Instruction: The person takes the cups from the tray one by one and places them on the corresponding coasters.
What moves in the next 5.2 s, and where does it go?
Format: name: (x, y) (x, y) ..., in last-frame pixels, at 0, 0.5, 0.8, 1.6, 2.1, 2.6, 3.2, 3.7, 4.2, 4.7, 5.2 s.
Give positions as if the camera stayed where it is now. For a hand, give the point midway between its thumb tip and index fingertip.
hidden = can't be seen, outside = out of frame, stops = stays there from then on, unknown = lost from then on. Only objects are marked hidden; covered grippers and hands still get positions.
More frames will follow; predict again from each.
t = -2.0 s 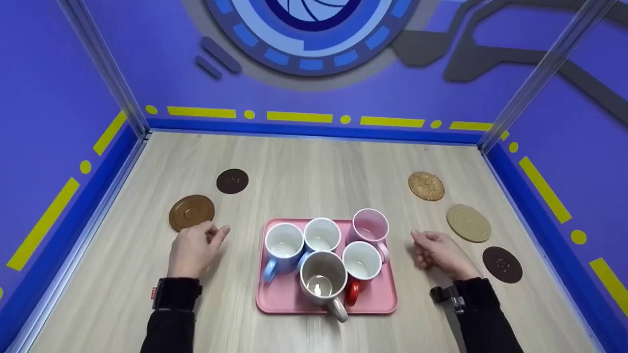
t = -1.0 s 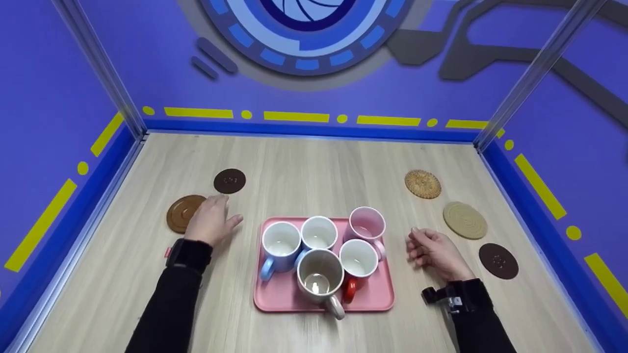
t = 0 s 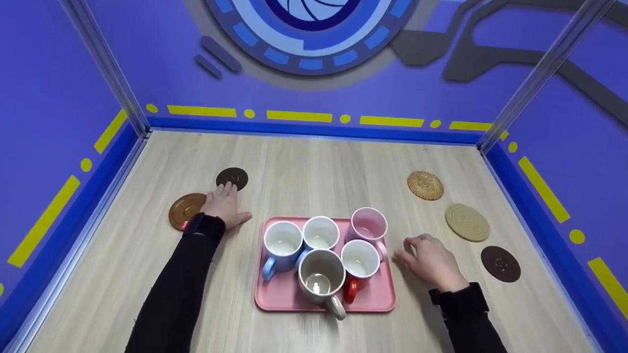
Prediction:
dark brown round coaster: (233, 179) (248, 181) (267, 185) (294, 192) (294, 192) (300, 192) (282, 187) (283, 196) stops
glossy brown wooden coaster: (190, 212) (190, 212) (190, 212) (190, 212) (190, 212) (190, 212) (190, 212) (190, 212) (192, 211) (193, 208) (214, 198)
left hand: (246, 203) (259, 203) (274, 204) (292, 210) (293, 209) (299, 208) (284, 204) (275, 207) (205, 229) (204, 230) (221, 220)

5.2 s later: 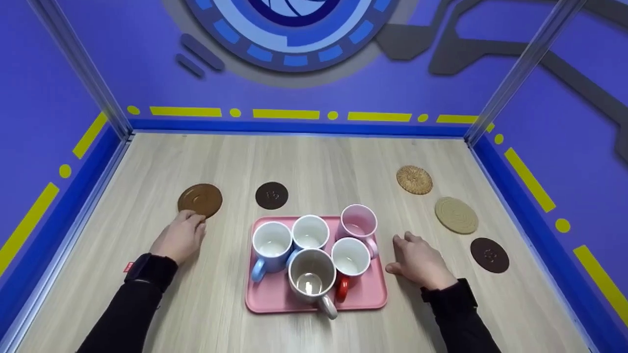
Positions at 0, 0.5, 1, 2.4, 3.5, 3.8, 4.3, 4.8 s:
glossy brown wooden coaster: (200, 201) (200, 196) (244, 169) (313, 194) stops
left hand: (208, 223) (214, 219) (257, 187) (293, 185) (229, 236) (229, 239) (230, 241) (235, 246)
right hand: (395, 256) (394, 255) (394, 256) (395, 256) (395, 255) (398, 249) (415, 209) (410, 201)

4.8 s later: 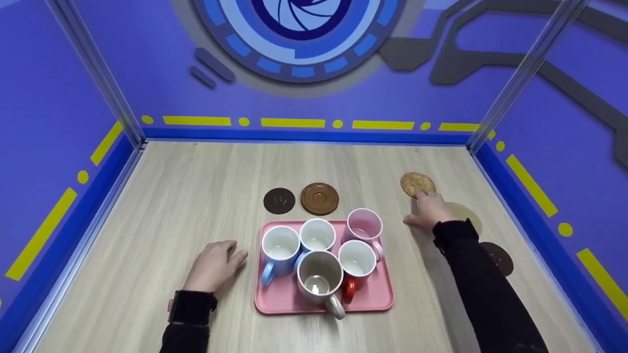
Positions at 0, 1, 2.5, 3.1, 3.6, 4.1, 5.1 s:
woven rattan coaster: (418, 185) (418, 186) (385, 186) (370, 190) (357, 196) stops
left hand: (244, 249) (247, 252) (246, 253) (255, 257) (266, 270) stops
right hand: (414, 206) (412, 207) (387, 207) (377, 210) (367, 219) (370, 222) (372, 224)

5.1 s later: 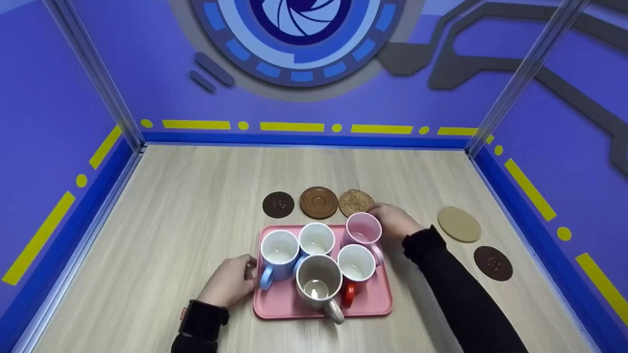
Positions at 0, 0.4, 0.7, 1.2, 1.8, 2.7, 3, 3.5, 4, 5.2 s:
beige round coaster: (459, 225) (459, 225) (459, 225) (459, 225) (459, 224) (458, 223) (458, 223) (457, 221) (449, 216) (410, 204)
right hand: (371, 228) (371, 228) (371, 225) (407, 208) (450, 229) (449, 234) (447, 232) (445, 230) (439, 226) (406, 222)

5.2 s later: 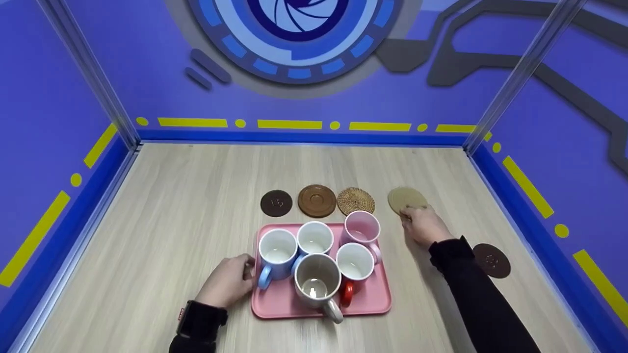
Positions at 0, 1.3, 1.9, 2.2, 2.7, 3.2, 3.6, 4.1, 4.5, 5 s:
beige round coaster: (408, 202) (395, 205) stops
right hand: (405, 220) (398, 224) (399, 225) (399, 225) (399, 225) (398, 225) (398, 225) (398, 225) (398, 226) (424, 231)

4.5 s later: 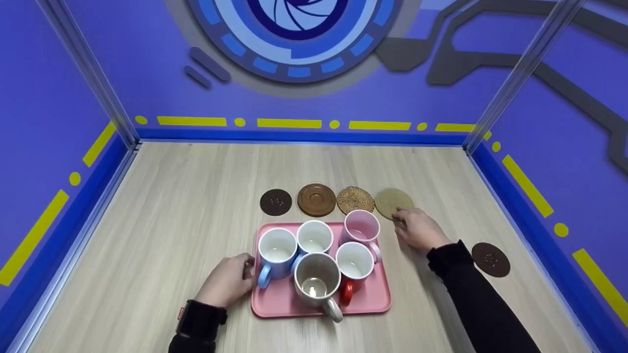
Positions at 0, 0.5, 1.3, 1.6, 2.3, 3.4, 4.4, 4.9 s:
dark brown round coaster: (491, 260) (491, 260) (489, 259) (488, 253) (476, 226) (443, 204) (430, 204) (429, 204)
right hand: (397, 225) (424, 230) (474, 268) (472, 263) (462, 240) (438, 221) (430, 224) (428, 224)

